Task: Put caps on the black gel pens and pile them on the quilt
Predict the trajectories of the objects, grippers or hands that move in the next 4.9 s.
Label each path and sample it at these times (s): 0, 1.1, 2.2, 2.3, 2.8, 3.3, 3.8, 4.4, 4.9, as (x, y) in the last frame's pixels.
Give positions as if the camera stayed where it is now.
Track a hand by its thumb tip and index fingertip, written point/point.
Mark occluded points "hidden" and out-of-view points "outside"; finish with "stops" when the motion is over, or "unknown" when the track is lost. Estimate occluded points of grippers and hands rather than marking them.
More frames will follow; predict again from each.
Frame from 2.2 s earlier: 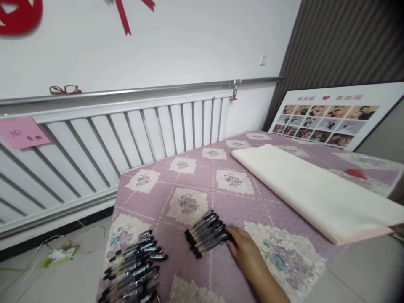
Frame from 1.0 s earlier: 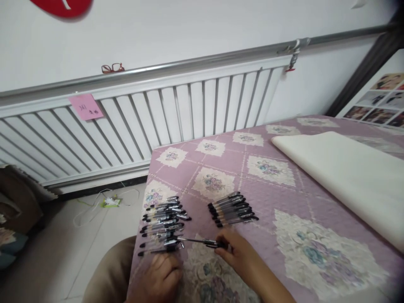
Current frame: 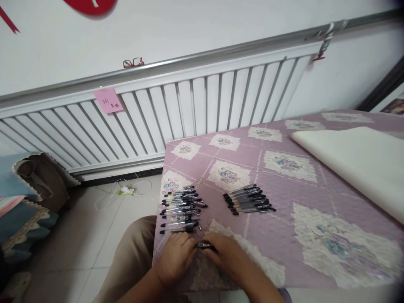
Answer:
pen cap: hidden hidden hidden hidden hidden hidden hidden (219, 232) (212, 241)
right hand: (206, 251)/(201, 242) (214, 240)/(211, 235) (209, 245)/(207, 243) (209, 246)/(206, 240) (209, 247)/(205, 238) (208, 248)/(205, 239) (211, 244)/(207, 242) (225, 231)/(223, 221) (210, 246)/(208, 239)

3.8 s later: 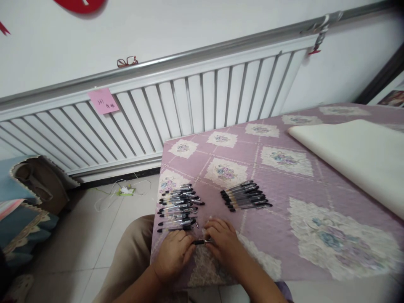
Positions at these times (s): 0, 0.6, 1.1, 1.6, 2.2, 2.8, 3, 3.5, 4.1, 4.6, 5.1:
black gel pen: (198, 242) (198, 242) (198, 240) (197, 242) (197, 239) (184, 236) (183, 232) (183, 223) hidden hidden hidden
pile of black gel pens: (180, 208) (180, 208) (180, 208) (180, 208) (180, 208) (180, 208) (180, 208) (180, 208) (182, 205) (181, 204) (181, 195)
pen cap: hidden (217, 228) (209, 238) (215, 230) (217, 228) (207, 232) (207, 224) (198, 210) hidden hidden hidden
left hand: (192, 244)/(193, 244) (192, 244)/(195, 243) (191, 243)/(194, 243) (191, 244)/(195, 242) (191, 242)/(194, 238) (178, 237)/(183, 232) (178, 234)/(182, 229) (178, 223)/(181, 223) (173, 223)/(174, 205) (179, 221)/(176, 196) (180, 208)/(178, 190)
right hand: (208, 241)/(204, 238) (222, 228)/(220, 218) (207, 243)/(205, 236) (218, 231)/(215, 229) (222, 231)/(220, 231) (210, 239)/(205, 233) (209, 229)/(205, 223) (201, 215)/(197, 211) (201, 216)/(200, 198) (192, 224)/(189, 198) (187, 207)/(186, 187)

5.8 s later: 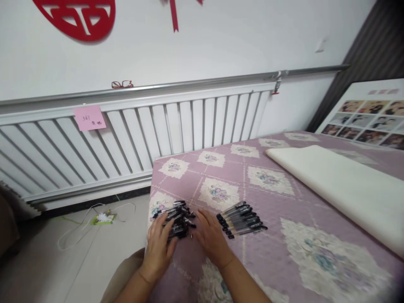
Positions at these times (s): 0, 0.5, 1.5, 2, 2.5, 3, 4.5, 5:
black gel pen: hidden (248, 232) (201, 262) (196, 263) (200, 262) (201, 268) (198, 267) (198, 267)
left hand: (171, 236)/(174, 220) (238, 247)/(243, 244) (186, 271)/(192, 271) (192, 268)/(197, 267) (192, 268)/(197, 268) stops
right hand: (194, 230)/(195, 212) (276, 224)/(272, 219) (214, 248)/(216, 259) (205, 255)/(204, 262) (210, 253)/(208, 258) (206, 269)/(204, 272) (206, 262)/(207, 267) (205, 262)/(209, 268)

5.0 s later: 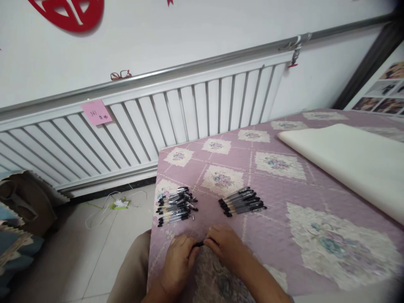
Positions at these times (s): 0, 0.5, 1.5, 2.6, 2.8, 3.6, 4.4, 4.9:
black gel pen: (198, 244) (198, 244) (199, 243) (200, 241) (200, 243) (199, 242) (197, 243) (187, 241)
left hand: (195, 247)/(199, 247) (195, 246)/(200, 245) (196, 246)/(199, 247) (195, 245)/(199, 239) (199, 248)/(202, 238) (197, 243)/(199, 246) (207, 239)/(207, 238) (216, 238)/(218, 236)
right hand: (205, 240)/(209, 245) (205, 239)/(207, 242) (207, 241)/(207, 241) (213, 235)/(212, 236) (205, 243)/(205, 242) (211, 235)/(208, 235) (223, 220)/(221, 222) (221, 223)/(219, 226)

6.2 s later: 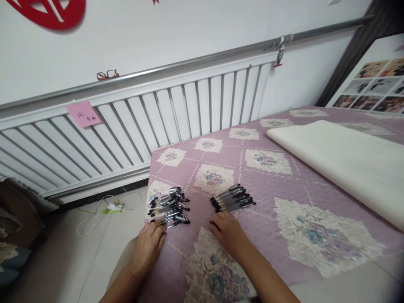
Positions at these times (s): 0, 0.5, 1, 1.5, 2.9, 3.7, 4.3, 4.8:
black gel pen: hidden hidden (233, 209) (234, 210) (202, 244) (200, 241) stops
left hand: (165, 232)/(165, 230) (173, 232)/(175, 230) (200, 255)/(204, 258) (200, 254)/(205, 258) (195, 246)/(200, 244) stops
right hand: (212, 224)/(210, 225) (214, 222)/(211, 223) (244, 209)/(241, 202) (246, 215)/(244, 207) (205, 249)/(204, 245) (204, 241)/(203, 242) stops

